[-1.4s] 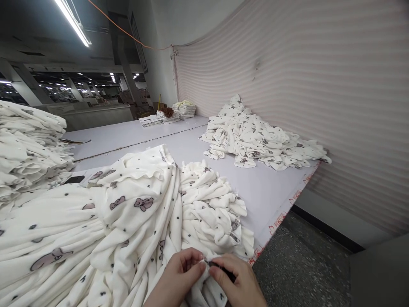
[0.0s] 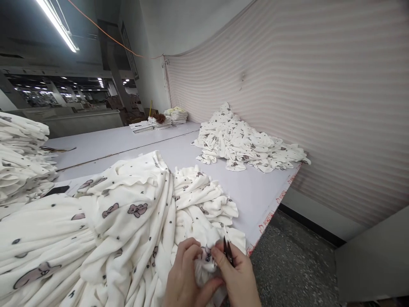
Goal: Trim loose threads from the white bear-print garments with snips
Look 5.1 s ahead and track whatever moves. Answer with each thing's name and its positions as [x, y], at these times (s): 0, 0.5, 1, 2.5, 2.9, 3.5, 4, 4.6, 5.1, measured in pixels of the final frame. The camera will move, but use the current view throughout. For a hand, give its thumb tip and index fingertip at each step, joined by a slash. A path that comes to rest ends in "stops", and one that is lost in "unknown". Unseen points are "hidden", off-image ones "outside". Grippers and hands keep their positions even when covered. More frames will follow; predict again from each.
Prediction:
black thread snips: [228, 253] [231, 269] [220, 257] [231, 250] [228, 276] [229, 276] [224, 266] [222, 274] [215, 277]
white bear-print garment: [206, 264] [204, 277] [203, 271] [209, 277] [208, 282] [211, 281] [207, 284] [202, 286] [194, 296]
left hand: [211, 273]/[204, 254] [204, 258]/[207, 260] [205, 258]/[200, 263] [211, 269]/[212, 264] [198, 265]/[204, 262] [200, 265]/[208, 266] [208, 264]/[209, 260] [205, 261]/[203, 262] [197, 275]/[198, 268]
right hand: [214, 246]/[213, 252] [214, 261]/[212, 264] [215, 262]/[210, 244] [221, 247]/[216, 254] [219, 282]/[213, 266] [220, 276]/[214, 271] [215, 263]/[212, 265] [214, 273]/[208, 262] [201, 274]/[199, 268]

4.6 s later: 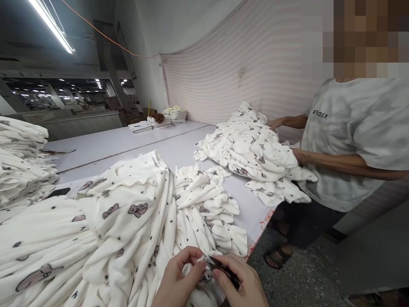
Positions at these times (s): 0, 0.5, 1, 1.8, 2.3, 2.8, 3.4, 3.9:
black thread snips: [224, 271] [217, 274] outside [185, 306] [230, 278] [228, 254] [233, 218] [229, 230]
white bear-print garment: [204, 283] [197, 293] [173, 306] outside [149, 279] [137, 273] hidden hidden
white bear-print garment: hidden hidden hidden hidden [204, 265] [208, 255] [221, 239] [212, 241]
left hand: [206, 258]/[205, 260] [200, 273]/[200, 266] [163, 280]/[168, 294] [155, 284]/[158, 298] [131, 252]/[136, 246] [137, 225]/[141, 237] [216, 238]/[214, 230] [201, 245]/[208, 236]
right hand: [216, 271]/[210, 260] [203, 272]/[202, 266] outside/[184, 281] [174, 301]/[176, 286] [215, 274]/[217, 267] [228, 255]/[219, 246] [227, 215]/[224, 220] [229, 230]/[218, 217]

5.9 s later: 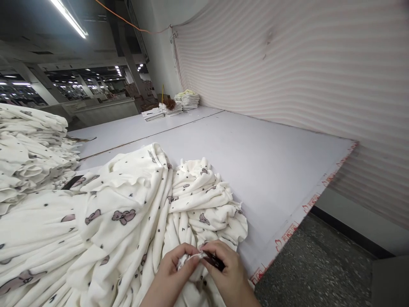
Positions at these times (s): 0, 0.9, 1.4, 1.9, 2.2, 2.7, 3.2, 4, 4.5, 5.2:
black thread snips: [213, 260] [221, 266] [243, 276] [238, 265] [235, 257] [247, 252] [234, 284] [223, 260] [226, 265] [228, 263]
white bear-print garment: [198, 281] [207, 292] [208, 282] hidden hidden hidden hidden hidden hidden hidden
white bear-print garment: hidden hidden hidden [226, 263] [222, 272] [222, 264] [220, 264] [208, 277] [211, 282] [211, 279]
left hand: [200, 253]/[199, 260] [209, 259]/[213, 260] [189, 238]/[192, 241] [215, 272]/[224, 263] [212, 258]/[217, 258] [205, 274]/[213, 268] [204, 273]/[213, 266] [209, 260]/[211, 258] [213, 256]/[216, 264] [212, 255]/[210, 266]
right hand: [204, 258]/[200, 256] [211, 265]/[206, 259] [234, 276]/[231, 260] unknown

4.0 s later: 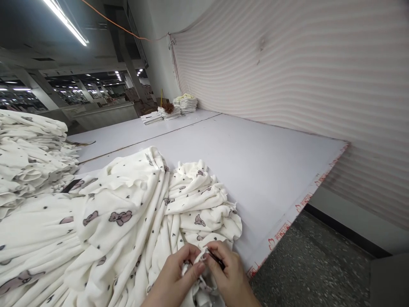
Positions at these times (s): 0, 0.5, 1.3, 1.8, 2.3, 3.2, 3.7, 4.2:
black thread snips: [216, 258] [218, 263] [220, 261] [236, 231] [226, 240] [229, 227] [219, 234] [229, 242]
white bear-print garment: [201, 275] [204, 279] [203, 277] [184, 265] hidden hidden hidden hidden
white bear-print garment: hidden hidden hidden [214, 229] [205, 250] [204, 242] [197, 251] [210, 260]
left hand: [202, 258]/[205, 257] [206, 254]/[209, 262] [205, 254]/[203, 265] [190, 252]/[193, 231] [193, 251]/[195, 254] [192, 245]/[194, 238] [193, 259]/[189, 246] [198, 249]/[202, 247]
right hand: [206, 254]/[202, 255] [210, 257]/[207, 253] [207, 261]/[204, 260] [233, 229]/[224, 223] [220, 236]/[217, 236] [218, 218]/[218, 222] [208, 235]/[207, 239] [217, 234]/[217, 243]

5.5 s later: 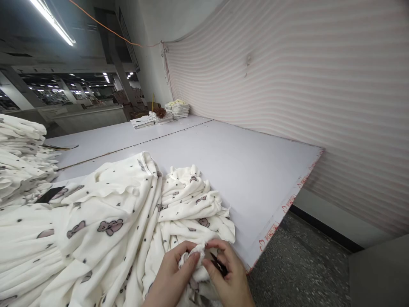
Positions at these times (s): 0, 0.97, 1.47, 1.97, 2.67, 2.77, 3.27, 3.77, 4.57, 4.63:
black thread snips: [219, 264] [216, 260] [225, 241] [235, 226] [227, 246] [224, 243] [227, 259] [225, 250] [219, 251] [218, 252]
white bear-print garment: [198, 273] [202, 279] [185, 276] [172, 274] hidden hidden hidden hidden hidden hidden
white bear-print garment: hidden hidden [211, 238] [213, 237] [209, 253] [208, 251] [209, 247] [209, 246] [208, 265] [209, 268]
right hand: [206, 259]/[205, 247] [203, 258]/[200, 264] [232, 243]/[221, 237] [227, 223]/[225, 232] [217, 245]/[216, 243] [213, 241]/[212, 246] [218, 256]/[217, 249] [219, 249]/[213, 243] [217, 252]/[209, 242] [219, 252]/[210, 241]

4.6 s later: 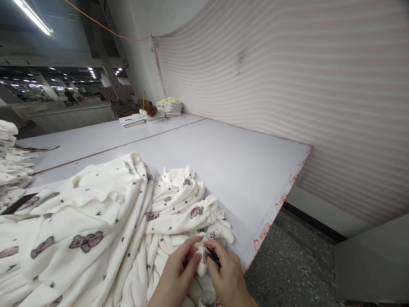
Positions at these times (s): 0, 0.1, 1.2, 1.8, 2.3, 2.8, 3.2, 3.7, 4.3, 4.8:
black thread snips: [212, 255] [212, 256] [230, 236] [230, 236] [235, 245] [225, 258] [232, 258] [232, 274] [222, 276] [229, 232]
white bear-print garment: [201, 271] [202, 275] [195, 277] hidden hidden hidden hidden hidden hidden hidden
white bear-print garment: hidden hidden [210, 224] [212, 253] [216, 261] [208, 265] [210, 271] [206, 280] [204, 283] [209, 277]
left hand: [201, 252]/[203, 241] [203, 254]/[205, 247] [196, 251]/[197, 259] [196, 264]/[207, 259] [213, 245]/[217, 244] [207, 246]/[211, 245] [199, 260]/[207, 263] [194, 270]/[201, 279] [193, 270]/[200, 279] [194, 255]/[192, 267]
right hand: [211, 257]/[202, 247] [212, 256]/[203, 246] [226, 235]/[226, 229] [230, 234]/[226, 231] [224, 239]/[216, 238] [217, 256]/[213, 252] [219, 256]/[218, 239] [217, 271]/[216, 269] [215, 271]/[209, 269] [219, 236]/[215, 223]

